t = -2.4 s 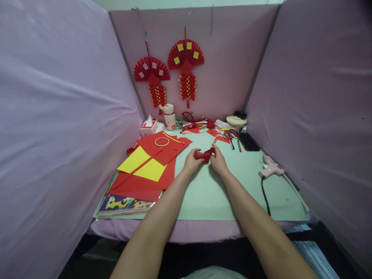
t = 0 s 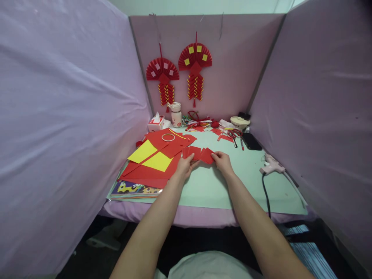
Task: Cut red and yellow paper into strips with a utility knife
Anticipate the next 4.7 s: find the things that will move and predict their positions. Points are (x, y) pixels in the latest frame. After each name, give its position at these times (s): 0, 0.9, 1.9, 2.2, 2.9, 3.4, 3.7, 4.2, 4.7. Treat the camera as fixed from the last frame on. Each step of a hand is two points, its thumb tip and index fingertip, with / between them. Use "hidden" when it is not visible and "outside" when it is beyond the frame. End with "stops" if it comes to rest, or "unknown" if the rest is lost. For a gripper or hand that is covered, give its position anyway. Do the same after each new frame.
stack of small red paper squares: (199, 154) (200, 157) (200, 155) (200, 155) (208, 162) (208, 162) (207, 159) stops

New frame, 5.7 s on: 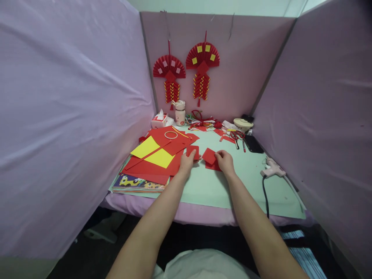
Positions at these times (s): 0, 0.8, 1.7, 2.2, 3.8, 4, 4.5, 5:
stack of small red paper squares: (210, 158) (213, 162) (212, 155) (209, 162) (216, 131) (214, 131) (217, 133) (217, 133)
left hand: (198, 150)/(197, 153) (206, 160)/(204, 153) (209, 161)/(206, 152) (211, 167)/(209, 155) (215, 115)/(215, 116) (213, 116)/(215, 116) (223, 114)/(224, 112) (188, 119)/(188, 116)
right hand: (213, 152)/(214, 156) (216, 156)/(216, 153) (213, 157)/(214, 149) (218, 170)/(212, 154) (220, 129)/(219, 128) (218, 129)/(218, 128) (224, 117)/(224, 116) (233, 114)/(235, 112)

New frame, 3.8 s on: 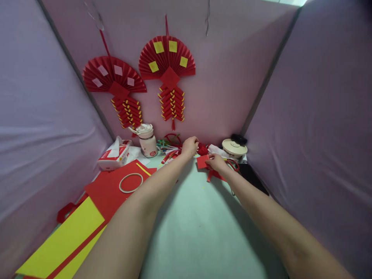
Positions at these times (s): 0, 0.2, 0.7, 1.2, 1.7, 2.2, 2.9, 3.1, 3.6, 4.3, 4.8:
large red paper sheet: (121, 190) (121, 190) (121, 190) (121, 190) (121, 190) (121, 190) (121, 190) (121, 190) (121, 190) (116, 211) (148, 199)
white ring: (131, 183) (131, 183) (131, 183) (131, 183) (131, 183) (131, 183) (131, 183) (131, 186) (144, 163) (152, 168) (152, 168)
thin yellow paper strip: (144, 169) (144, 169) (144, 169) (144, 169) (144, 169) (161, 178) (171, 167) stops
long red paper strip: (78, 250) (78, 250) (78, 250) (78, 250) (78, 250) (109, 225) (97, 225) (95, 229) (88, 227) (85, 231) (84, 226)
left hand: (199, 143)/(199, 143) (197, 144)/(199, 144) (210, 143)/(211, 140) (152, 169)/(154, 161) (103, 234)/(106, 218) (82, 250)/(96, 234) (73, 252)/(89, 238) (71, 252)/(86, 238) (65, 256)/(84, 238) (66, 256)/(81, 238) (68, 250)/(76, 229)
right hand: (208, 163)/(206, 159) (205, 161)/(204, 158) (211, 147)/(211, 144) (224, 141)/(225, 137) (162, 192)/(162, 182) (165, 187)/(166, 184) (141, 200)/(139, 190) (132, 194)/(131, 190) (143, 174)/(141, 174) (126, 253)/(126, 222) (191, 190)/(186, 189)

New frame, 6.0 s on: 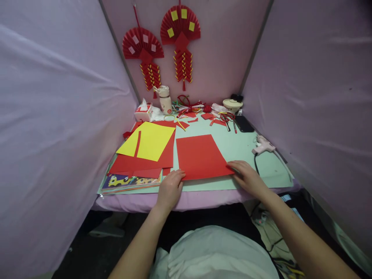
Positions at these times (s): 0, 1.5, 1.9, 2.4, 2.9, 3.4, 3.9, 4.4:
left hand: (180, 179)/(186, 176) (183, 165)/(179, 160) (183, 164)/(180, 160) (210, 174)/(210, 159) (219, 179)/(210, 162) unknown
right hand: (233, 173)/(224, 166) (224, 160)/(228, 167) stops

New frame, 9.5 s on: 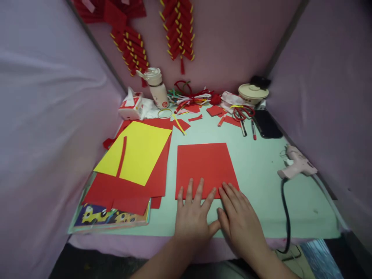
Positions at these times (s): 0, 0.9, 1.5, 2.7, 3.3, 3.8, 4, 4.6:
left hand: (218, 216)/(216, 188) (221, 234)/(210, 189) (218, 226)/(210, 188) (203, 243)/(204, 197) (196, 231)/(196, 197) (180, 226)/(180, 199) (180, 222)/(180, 201) (201, 213)/(207, 204)
right hand: (220, 208)/(218, 188) (216, 211)/(219, 189) (207, 223)/(209, 190) (218, 219)/(213, 198) (224, 214)/(217, 201) (246, 216)/(240, 201) (247, 215)/(241, 201) (220, 211)/(210, 204)

